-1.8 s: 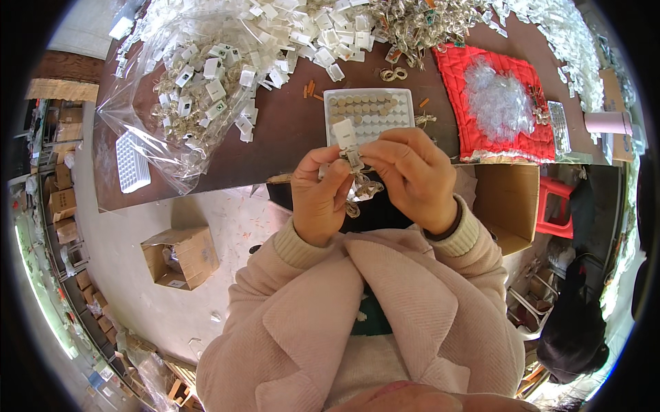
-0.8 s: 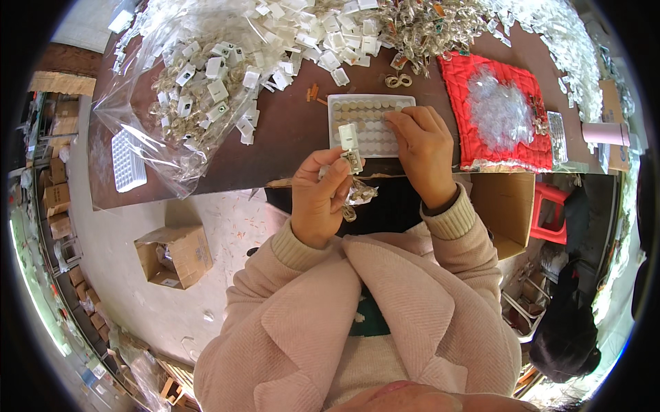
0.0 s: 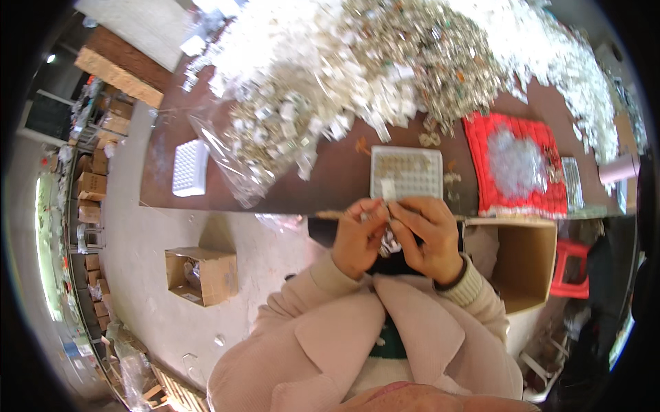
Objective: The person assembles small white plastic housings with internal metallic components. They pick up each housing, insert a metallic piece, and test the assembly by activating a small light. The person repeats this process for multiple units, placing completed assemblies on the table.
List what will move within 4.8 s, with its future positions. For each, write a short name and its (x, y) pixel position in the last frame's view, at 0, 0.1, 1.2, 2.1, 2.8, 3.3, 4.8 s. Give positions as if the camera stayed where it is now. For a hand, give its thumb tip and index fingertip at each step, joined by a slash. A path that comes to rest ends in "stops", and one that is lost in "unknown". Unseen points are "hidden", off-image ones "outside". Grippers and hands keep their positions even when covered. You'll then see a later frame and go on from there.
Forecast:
white plastic housing with coiled LED wire: (388, 202) (386, 202) (384, 212) (406, 225) (410, 230) (406, 235) hidden
coiled LED wire with circuit board: (452, 180) (452, 180) (452, 180) (452, 180) (452, 180) (452, 180) (412, 218)
left hand: (384, 210)/(383, 204) (380, 211)/(380, 205) (376, 204)/(383, 210) (396, 215)/(408, 219) (402, 227)/(406, 214) (401, 234)/(402, 224) (402, 216)/(408, 206)
right hand: (399, 222)/(396, 207) (400, 225)/(397, 208) (397, 221)/(394, 212) (493, 186)/(494, 179) (427, 236)/(422, 215) (421, 235)/(421, 230) (419, 230)/(427, 209)

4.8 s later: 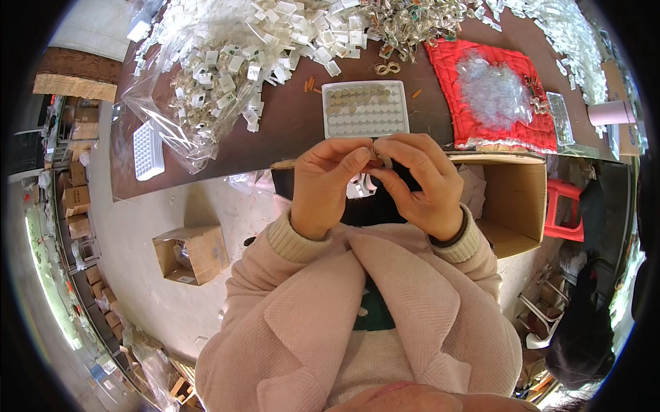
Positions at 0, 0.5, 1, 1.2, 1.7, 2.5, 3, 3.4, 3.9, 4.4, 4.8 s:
white hinged plastic housing: hidden hidden hidden hidden (378, 150) (347, 156) (353, 147) (349, 141) (346, 143) (360, 138) (374, 145)
coiled LED wire with circuit board: (377, 158) (364, 152) (395, 163) (398, 164) (404, 187) (371, 188) (370, 186) (368, 185) (360, 191) (363, 188) (367, 191)
left hand: (360, 154)/(366, 142) (346, 143)/(354, 135) (331, 73)/(333, 71) (334, 73)/(335, 66) (373, 150)/(372, 130) (362, 176)/(351, 159) (360, 170)/(350, 156) (355, 165)/(346, 152) (342, 161)/(340, 150) (354, 157)/(352, 145) (364, 163)/(364, 150)
right hand: (382, 168)/(384, 141) (377, 160)/(368, 139) (403, 148)/(403, 141) (403, 151)/(404, 142) (412, 178)/(412, 167) (380, 173)/(380, 160) (374, 176)/(372, 158) (370, 177)/(364, 157) (368, 178)/(364, 159) (376, 177)/(376, 161) (387, 188)/(385, 172)

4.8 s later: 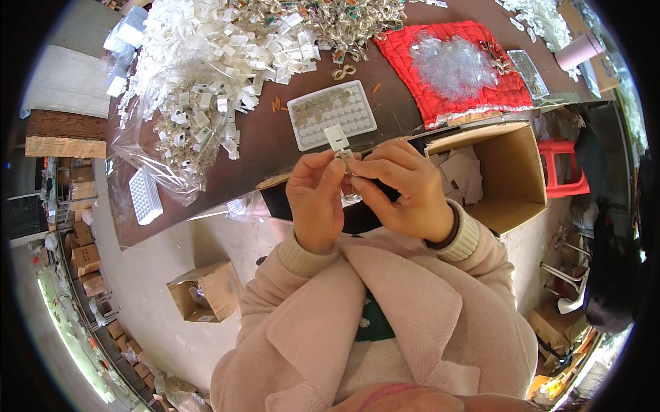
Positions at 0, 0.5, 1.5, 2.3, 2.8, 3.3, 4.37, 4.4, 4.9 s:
white hinged plastic housing: (339, 143) (350, 150) (318, 157) (306, 144) (307, 138) (311, 133) (301, 136) stops
coiled LED wire with circuit board: (351, 192) (352, 200) (339, 185) (330, 175) (323, 177) (327, 174) (312, 174) (312, 175) (322, 177)
left hand: (336, 163)/(333, 151) (338, 168)/(339, 162) (324, 176)/(310, 169) (309, 159)/(302, 148) (297, 153)/(303, 144) (306, 152)/(305, 141) (294, 151)/(296, 144) (294, 151)/(296, 144) (301, 157)/(301, 149)
right hand: (361, 180)/(353, 164) (370, 183)/(367, 173) (345, 181)/(351, 153) (348, 151)/(339, 137) (358, 106)/(352, 99) (336, 142)/(330, 130) (335, 119)/(323, 110) (335, 119)/(323, 111) (324, 140)/(316, 134)

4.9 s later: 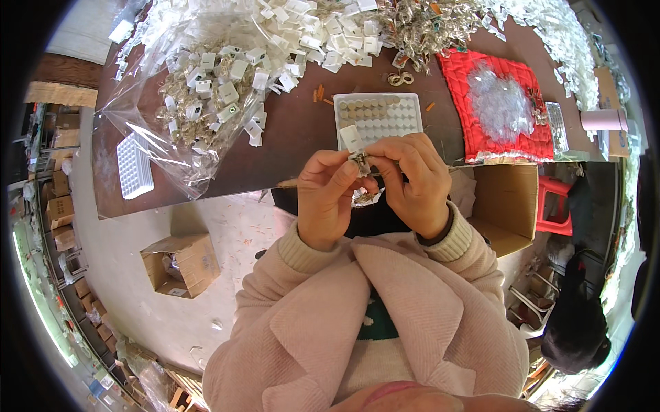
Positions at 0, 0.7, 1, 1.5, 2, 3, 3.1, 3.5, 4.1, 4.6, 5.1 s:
white hinged plastic housing: (355, 147) (377, 167) (381, 182) (377, 183) (391, 174) (407, 177) (410, 180) (403, 191) (405, 194) (404, 190) (398, 194)
coiled LED wire with circuit board: (363, 194) (374, 217) (377, 220) (374, 220) (388, 208) (407, 211) (408, 216) (390, 223) (391, 222) (388, 220) (386, 222)
left hand: (344, 166)/(344, 156) (359, 178)/(369, 171) (351, 176)/(372, 167) (357, 176)/(378, 167) (369, 172)/(390, 161) (396, 175)/(401, 167) (397, 179)/(404, 169) (394, 180)/(398, 172) (393, 188)/(396, 177) (392, 191)/(392, 178) (391, 198)/(388, 181)
right hand: (376, 155)/(375, 149) (391, 157)/(377, 150) (386, 197)/(389, 182) (393, 197)/(395, 191) (408, 193)/(410, 180) (487, 142)/(489, 134) (465, 164)/(462, 155) (426, 199)/(421, 185) (419, 204)/(420, 192) (414, 211)/(412, 194) (411, 192)/(416, 188)

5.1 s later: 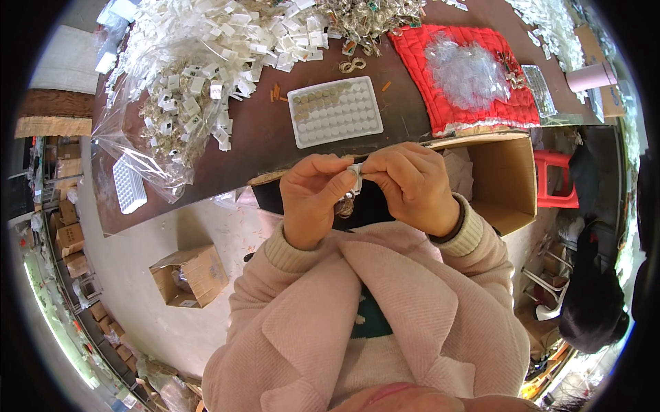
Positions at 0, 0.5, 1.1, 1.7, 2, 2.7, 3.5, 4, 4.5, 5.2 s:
white hinged plastic housing: (354, 175) (315, 155) (338, 156) (320, 175) (316, 175) (314, 175) (311, 175) (302, 187) (300, 188) hidden
coiled LED wire with circuit board: (344, 205) (325, 181) hidden hidden hidden hidden hidden hidden hidden hidden
figure-eight coiled LED wire: (352, 65) (351, 70) (386, 165) (353, 164) (349, 159) (385, 143) (373, 157) (371, 175) (342, 176) (332, 192)
white hinged plastic housing: hidden hidden hidden hidden hidden hidden (327, 148) (319, 161) (310, 156) (304, 148)
left hand: (347, 180)/(341, 163) (304, 147)/(324, 133) (359, 156)/(360, 132) (347, 176)/(345, 151) (345, 172)/(343, 149) (261, 61)/(265, 58) (338, 167)/(330, 139) (336, 181)/(324, 159) (328, 178)/(307, 165) (312, 176)/(300, 163)
right hand: (368, 172)/(370, 166) (354, 67)/(348, 63) (399, 156)/(397, 156) (364, 174)/(362, 159) (362, 165)/(359, 152) (395, 149)/(393, 138) (363, 155)/(360, 142) (358, 171)/(354, 161) (346, 183)/(339, 166) (334, 181)/(329, 164)

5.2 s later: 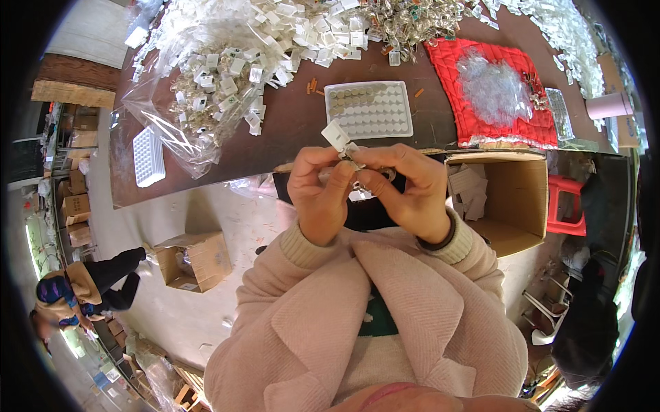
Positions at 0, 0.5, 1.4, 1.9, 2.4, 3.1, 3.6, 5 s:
figure-eight coiled LED wire: (361, 185) (349, 172) (352, 172) (332, 173) (334, 173) (346, 192) (355, 200) (401, 194)
white hinged plastic housing: (339, 140) (334, 127) (343, 128) (316, 129) (321, 129) (344, 143) (351, 161) (399, 162)
left hand: (344, 168)/(333, 155) (328, 142)/(325, 133) (335, 142)/(335, 132) (309, 147)/(309, 138) (312, 145)/(314, 137) (327, 156)/(337, 148) (329, 158)/(347, 148) (388, 161)/(389, 151)
right hand: (364, 176)/(362, 158) (395, 93)/(385, 81) (364, 147)/(356, 133) (359, 124)/(348, 110) (344, 135)/(338, 122) (358, 145)/(360, 118) (362, 177)/(355, 163) (436, 144)/(434, 140)

